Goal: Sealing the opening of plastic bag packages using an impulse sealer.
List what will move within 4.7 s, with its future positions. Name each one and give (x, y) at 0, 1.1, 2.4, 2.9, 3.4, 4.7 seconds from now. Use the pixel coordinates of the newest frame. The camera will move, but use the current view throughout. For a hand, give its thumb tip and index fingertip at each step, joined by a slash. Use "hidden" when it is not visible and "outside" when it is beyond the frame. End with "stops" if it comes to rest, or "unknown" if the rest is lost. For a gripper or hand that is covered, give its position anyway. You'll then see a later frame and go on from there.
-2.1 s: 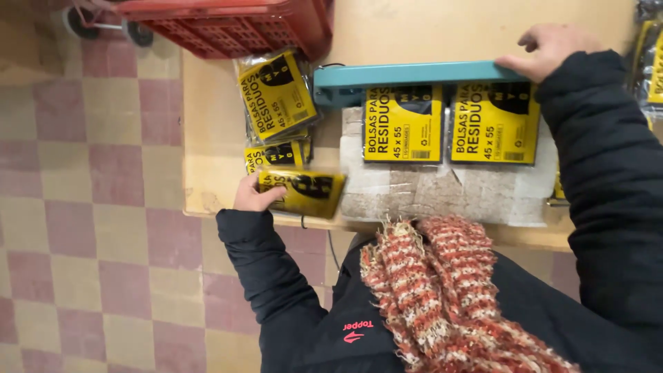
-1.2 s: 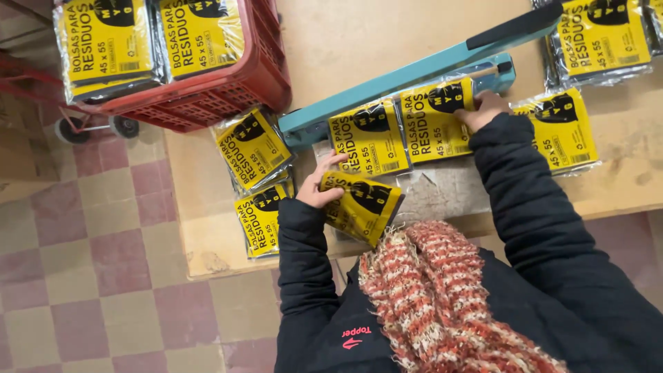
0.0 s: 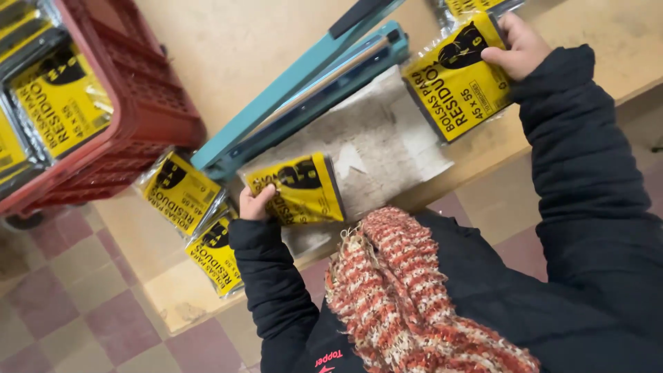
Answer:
yellow garbage bag pack: (461, 77) (397, 98) (515, 84) outside outside outside
stack of yellow garbage bag packs: hidden (429, 105) (535, 85) outside outside outside
yellow garbage bag pack: (295, 190) (281, 154) stops
left hand: (273, 188)/(275, 179) (433, 157)/(419, 116) (513, 86)/(504, 82) outside outside outside
right hand: (477, 55)/(478, 36) (411, 111)/(405, 105) (530, 89)/(519, 76) outside outside outside

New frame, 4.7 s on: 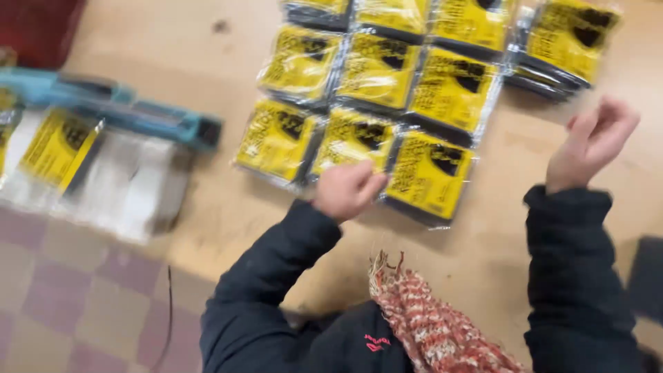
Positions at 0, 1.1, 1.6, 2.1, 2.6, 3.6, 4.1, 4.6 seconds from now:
teal impulse sealer: (98, 106) (98, 106) (98, 106) (98, 106) (98, 106) (98, 106) (98, 106) (162, 156)
yellow garbage bag pack: (60, 148) (141, 214) (20, 268) outside (151, 195) (132, 196) (124, 199) (117, 201)
yellow garbage bag pack: hidden hidden (131, 223) (191, 253) (252, 185) (230, 192) (225, 196) (191, 198)
left hand: (381, 173)/(363, 181) (170, 189)/(163, 184) (106, 224)/(105, 219) (80, 226)/(79, 226) (165, 167)/(167, 169) (195, 201)/(174, 169) (194, 219)/(180, 173) (224, 238)/(227, 197)
right hand: (582, 113)/(591, 106) (214, 184)/(213, 173) (149, 214)/(148, 215) (202, 207)/(205, 209) (267, 143)/(274, 145) (215, 203)/(213, 168) (208, 208)/(204, 171) (173, 129)/(193, 121)

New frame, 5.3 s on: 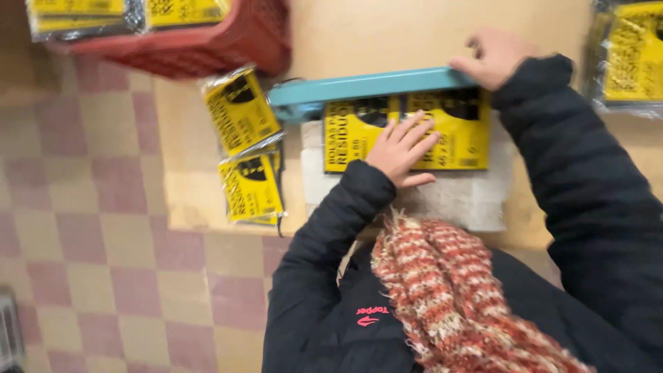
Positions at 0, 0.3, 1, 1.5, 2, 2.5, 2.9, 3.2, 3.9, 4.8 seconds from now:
teal impulse sealer: (409, 83) (392, 80) (403, 80) (424, 81) (437, 76) stops
yellow garbage bag pack: (448, 130) (448, 130) (448, 130) (448, 130) (448, 130) (489, 109) (397, 118) (455, 118) (523, 152) (583, 160)
yellow garbage bag pack: (241, 111) (241, 111) (247, 101) (228, 135) (359, 187) (362, 186) (353, 186) (336, 175) (358, 154) (366, 177)
yellow garbage bag pack: hidden hidden hidden hidden hidden hidden hidden hidden (381, 144) (462, 156)
left hand: (428, 180)/(431, 135) (266, 160)/(246, 155) (247, 105)/(232, 105) (222, 144)/(218, 133) (344, 169)/(355, 137) (345, 171)/(361, 144) (330, 170)/(351, 141) (319, 166)/(331, 153) (333, 150)/(327, 136) (328, 140)/(327, 136)
right hand: (453, 62)/(472, 44) (455, 65)/(478, 44) (468, 62)/(491, 45) (465, 55)/(490, 38) (524, 56)/(517, 62) (509, 91)/(525, 80) (418, 96)/(424, 79) (482, 106)/(498, 91) (522, 135)/(547, 123) (500, 111)/(493, 112)

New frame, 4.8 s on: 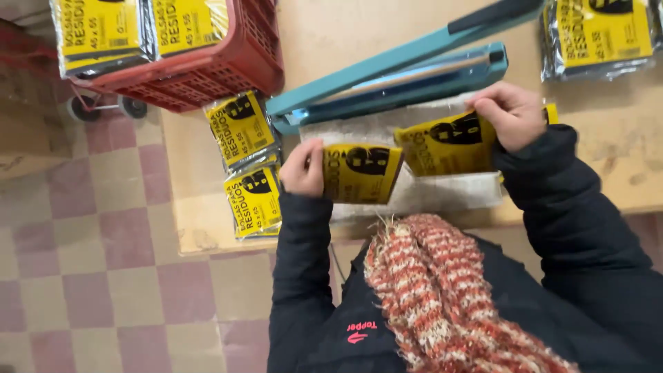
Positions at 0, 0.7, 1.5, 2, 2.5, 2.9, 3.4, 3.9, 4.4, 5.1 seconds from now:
teal impulse sealer: (394, 75) (394, 75) (394, 75) (394, 75) (400, 84) (391, 90) (390, 94) (378, 82) (386, 69) (404, 52)
yellow garbage bag pack: (359, 173) (353, 137) (358, 136) (360, 124) (333, 129) stops
yellow garbage bag pack: (448, 144) (436, 127) (437, 122) (430, 124) (418, 122) (418, 122) (418, 122) (418, 122) (418, 122) (448, 98)
yellow garbage bag pack: (240, 125) (240, 125) (240, 125) (240, 125) (240, 125) (240, 125) (240, 125) (224, 123) (241, 121) (253, 113)
left hand: (320, 146)/(319, 142) (310, 127)/(304, 129) (313, 128)/(308, 134) (417, 176)/(423, 146) (415, 174)/(422, 151) (397, 174)/(393, 157) (244, 181)/(211, 186) (236, 133)/(224, 145) (245, 133)/(244, 142) (252, 129)/(242, 130)
right hand: (476, 98)/(470, 100) (470, 75)/(479, 69) (458, 112)/(479, 95) (457, 117)/(475, 106) (419, 67)/(431, 51) (434, 74)/(454, 57) (443, 75)/(463, 61) (414, 67)/(433, 56) (413, 47)/(427, 37) (464, 93)/(486, 74)

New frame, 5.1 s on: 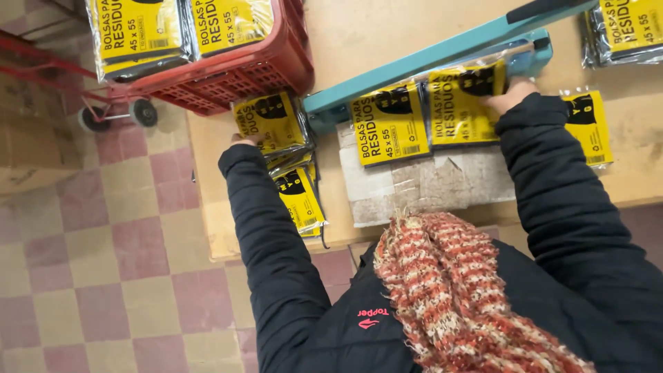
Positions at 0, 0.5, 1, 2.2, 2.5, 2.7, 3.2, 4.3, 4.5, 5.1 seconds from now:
yellow garbage bag pack: (466, 104) (409, 116) (519, 107) (572, 123) stops
yellow garbage bag pack: (269, 122) (317, 147) (355, 143) (425, 170) (410, 186) (377, 159) (373, 150) (383, 133) (381, 132) (372, 130)
yellow garbage bag pack: hidden hidden hidden (430, 156) (481, 142) (454, 124) (453, 118) (451, 110) stops
left hand: (264, 137)/(253, 139) (310, 165)/(310, 159) (338, 162)/(337, 154) (370, 167)/(373, 159) (361, 171)/(363, 169) (339, 127)/(339, 127) (335, 123)/(327, 127) (389, 136)/(366, 105) (391, 132)/(359, 103) (436, 170)/(426, 125)
right hand: (481, 99)/(501, 79) (426, 95)/(423, 88) (547, 98)/(554, 68) (466, 138)/(466, 137) (507, 124)/(512, 128) (487, 79)/(489, 82) (479, 71)/(487, 70) (423, 128)/(417, 96) (419, 134)/(413, 97) (439, 47)/(452, 34)

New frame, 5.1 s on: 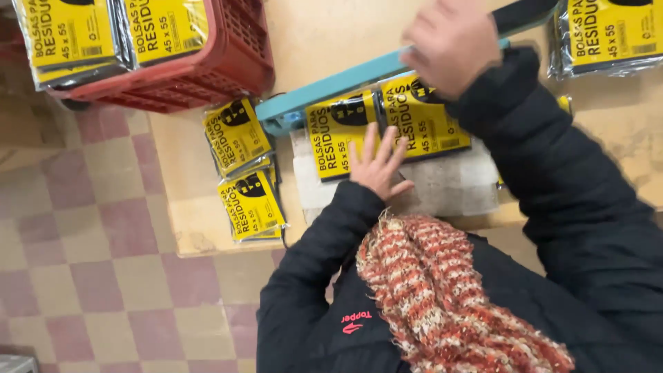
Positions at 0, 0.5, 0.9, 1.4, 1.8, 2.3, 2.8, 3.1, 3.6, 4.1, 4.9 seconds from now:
teal impulse sealer: (394, 73) (380, 92) (385, 91) (382, 84) (378, 81) (381, 77) (379, 86) stops
yellow garbage bag pack: (345, 136) (345, 136) (345, 136) (345, 136) (345, 136) (345, 136) (352, 133) (372, 139) (411, 143) hidden hidden
yellow garbage bag pack: (426, 116) (426, 116) (426, 116) (426, 116) (426, 116) (426, 116) (427, 106) (442, 113) (421, 135) (540, 139) (528, 143)
yellow garbage bag pack: (251, 205) (251, 205) (251, 205) (251, 205) (251, 205) (251, 205) (251, 205) (251, 205) (251, 205) (254, 199) (270, 191)
left hand: (408, 181)/(397, 136) (406, 178)/(416, 149) (361, 176)/(353, 160) (231, 139)/(200, 148) (228, 148)/(212, 157) (229, 148)/(220, 156) (340, 144)/(308, 129) (338, 134)/(326, 128) (376, 132)/(374, 132) (245, 202)/(238, 206) (261, 189)/(247, 185)
right hand: (400, 62)/(413, 49) (412, 73)/(430, 45) (419, 75)/(438, 47) (422, 69)/(442, 45) (424, 62)/(444, 40) (426, 53)/(443, 35) (443, 93)/(462, 71) (464, 103)/(475, 84) (453, 123)/(456, 98) (564, 124)/(565, 109) (297, 178)/(302, 166)

